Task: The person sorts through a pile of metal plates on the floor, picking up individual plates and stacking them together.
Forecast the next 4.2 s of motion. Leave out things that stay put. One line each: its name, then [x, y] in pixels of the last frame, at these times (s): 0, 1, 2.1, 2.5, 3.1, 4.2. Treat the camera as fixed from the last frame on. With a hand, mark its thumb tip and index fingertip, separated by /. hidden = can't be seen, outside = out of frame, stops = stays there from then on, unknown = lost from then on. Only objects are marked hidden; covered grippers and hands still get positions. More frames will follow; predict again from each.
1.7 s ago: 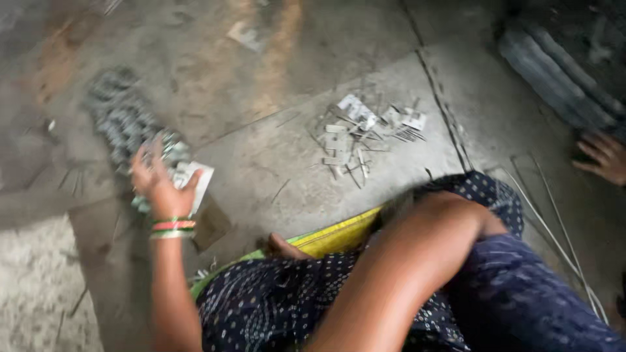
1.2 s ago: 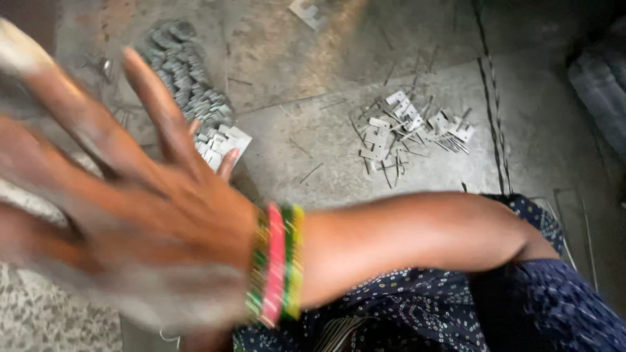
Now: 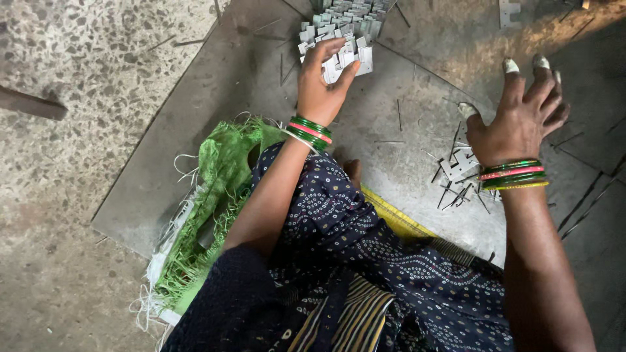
small stack of E-shaped metal plates: hidden hidden [506, 213] [525, 207] [487, 170] [475, 150]
left hand: [357, 63]/[343, 40] [367, 60]/[359, 44] [445, 138]/[442, 134] [447, 152]/[440, 147] [482, 146]/[481, 166] [459, 152]/[469, 143]
right hand: [476, 122]/[515, 74] [464, 194]/[482, 180] [497, 219]/[521, 213] [526, 206]/[531, 201] [513, 180]/[518, 165] [530, 192]/[535, 186]

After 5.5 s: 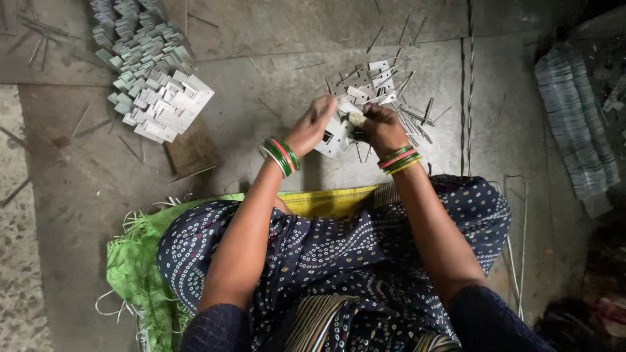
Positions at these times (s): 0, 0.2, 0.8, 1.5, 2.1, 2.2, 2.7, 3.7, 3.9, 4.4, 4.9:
small stack of E-shaped metal plates: [333, 135] [361, 159] [371, 161] [368, 162] [371, 159] [373, 161] [373, 163] [367, 163] [369, 160] [350, 155] [342, 141]
E-shaped metal plate with holes: [352, 112] hidden hidden hidden hidden hidden hidden hidden hidden [369, 133] [354, 123]
left hand: [335, 98]/[336, 82] [291, 142]/[274, 114] [220, 253]/[211, 245] [201, 272]/[199, 264] [160, 267]/[164, 257] [54, 309]/[64, 281] [165, 138]/[166, 132] [191, 127]/[197, 120] [235, 122]/[220, 123] [347, 136]/[348, 133] [337, 142]/[339, 134]
right hand: [356, 117]/[358, 115] [379, 144]/[380, 142] [387, 154]/[392, 150] [385, 155]/[387, 153] [387, 152]/[388, 149] [391, 152]/[393, 149] [389, 154]/[392, 151] [385, 154]/[386, 150] [387, 153]/[389, 150] [381, 138]/[376, 130] [361, 148]/[360, 142]

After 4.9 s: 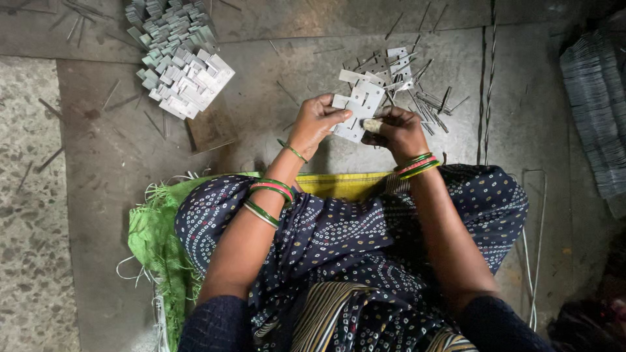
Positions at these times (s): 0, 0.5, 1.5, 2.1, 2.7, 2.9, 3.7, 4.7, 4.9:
small stack of E-shaped metal plates: [354, 113] [322, 94] [312, 98] [312, 103] [314, 104] [327, 105] [322, 101] [325, 86] [325, 88]
E-shaped metal plate with holes: [365, 93] [401, 111] [447, 111] stops
left hand: [349, 114]/[352, 107] [323, 96]/[326, 95] [322, 101]/[315, 85] [325, 105]/[318, 92] [329, 102]/[321, 89] [325, 86]/[324, 90] [330, 95]/[326, 79] [320, 74]/[328, 66] [316, 71]/[334, 70]
right hand: [373, 122]/[373, 116] [407, 121]/[409, 115] [371, 102]/[389, 86] [393, 107]/[406, 92] [388, 97]/[390, 84] [377, 99]/[378, 84] [381, 112]/[383, 104] [380, 117]/[371, 87] [380, 118]/[373, 88]

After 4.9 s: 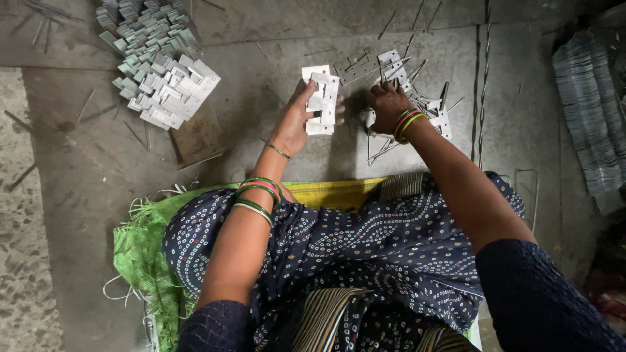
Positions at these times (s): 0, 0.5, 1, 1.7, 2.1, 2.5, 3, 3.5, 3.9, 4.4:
small stack of E-shaped metal plates: [320, 100] [318, 99] [318, 102] [321, 105] [321, 108] [322, 106] [321, 111] stops
shiny E-shaped metal plate: [393, 70] [393, 70] [393, 70] [393, 70] [393, 70] [393, 70] [393, 70] [397, 73] [391, 81] [329, 99]
left hand: [311, 83]/[329, 81] [312, 82]/[323, 78] [315, 87]/[321, 84] [320, 88]/[326, 87] [321, 91]/[325, 90] [320, 90]/[326, 87] [316, 88]/[325, 91] [328, 111]/[326, 94] [330, 115]/[323, 89] [300, 73]/[337, 87]
right hand: [374, 126]/[367, 97] [376, 131]/[382, 99] [372, 138]/[378, 103] [373, 140]/[378, 112] [399, 103]/[412, 77] [379, 114]/[383, 97] [381, 106]/[375, 93] [400, 77]/[422, 61] [404, 88]/[408, 77] [369, 105]/[367, 84]

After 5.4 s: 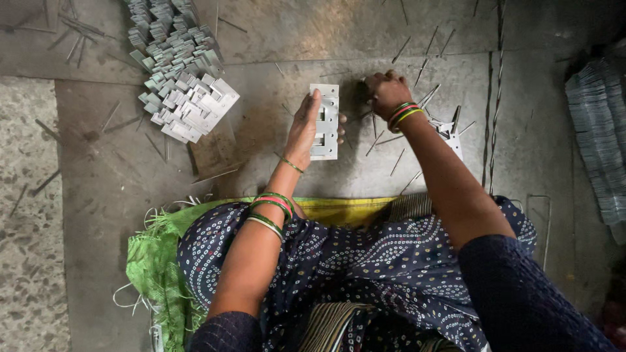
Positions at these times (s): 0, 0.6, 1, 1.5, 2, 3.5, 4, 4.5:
small stack of E-shaped metal plates: [325, 121] [309, 110] [310, 116] [316, 120] [314, 118] stops
bunch of thin metal rods: [438, 133] [438, 133] [438, 133] [438, 133] [438, 133] [438, 133] [438, 133] [412, 116]
left hand: [313, 92]/[334, 103] [311, 96]/[308, 95] [310, 96]/[311, 98] [281, 90]/[328, 106] [277, 89]/[321, 101] [279, 88]/[321, 96] [281, 83]/[320, 92] [284, 82]/[317, 89]
right hand: [372, 101]/[368, 85] [390, 96]/[396, 83] [390, 100]/[396, 75] [379, 103]/[398, 84] [401, 86]/[406, 65] [375, 123]/[379, 111] [430, 90]/[430, 79] [399, 123]/[404, 112]

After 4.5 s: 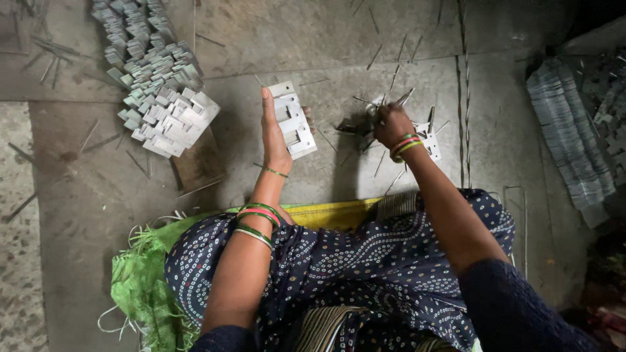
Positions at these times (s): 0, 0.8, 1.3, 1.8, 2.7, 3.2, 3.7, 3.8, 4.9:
small stack of E-shaped metal plates: [291, 120] [283, 120] [282, 118] [275, 117] [265, 107] [274, 105] [280, 119] [271, 120] [169, 122]
bunch of thin metal rods: [385, 115] [390, 124] [401, 120] [401, 120] [401, 120] [395, 87] [402, 101] [400, 102] [412, 105]
long staggered row of metal plates: [155, 74] [155, 74] [155, 74] [155, 74] [155, 74] [155, 74] [155, 74] [155, 74] [142, 61]
left hand: [261, 93]/[294, 97] [249, 96]/[283, 100] [248, 96]/[283, 102] [237, 95]/[265, 97] [230, 86]/[259, 87] [247, 78]/[268, 83] [252, 94]/[273, 97] [266, 100]/[266, 98] [182, 151]/[152, 97]
right hand: [378, 126]/[382, 115] [393, 143]/[391, 125] [422, 154]/[416, 145] [361, 141]/[358, 128] [321, 34]/[325, 24] [401, 64]/[401, 74] [390, 97]/[393, 94] [399, 103]/[404, 100] [402, 131]/[409, 114]

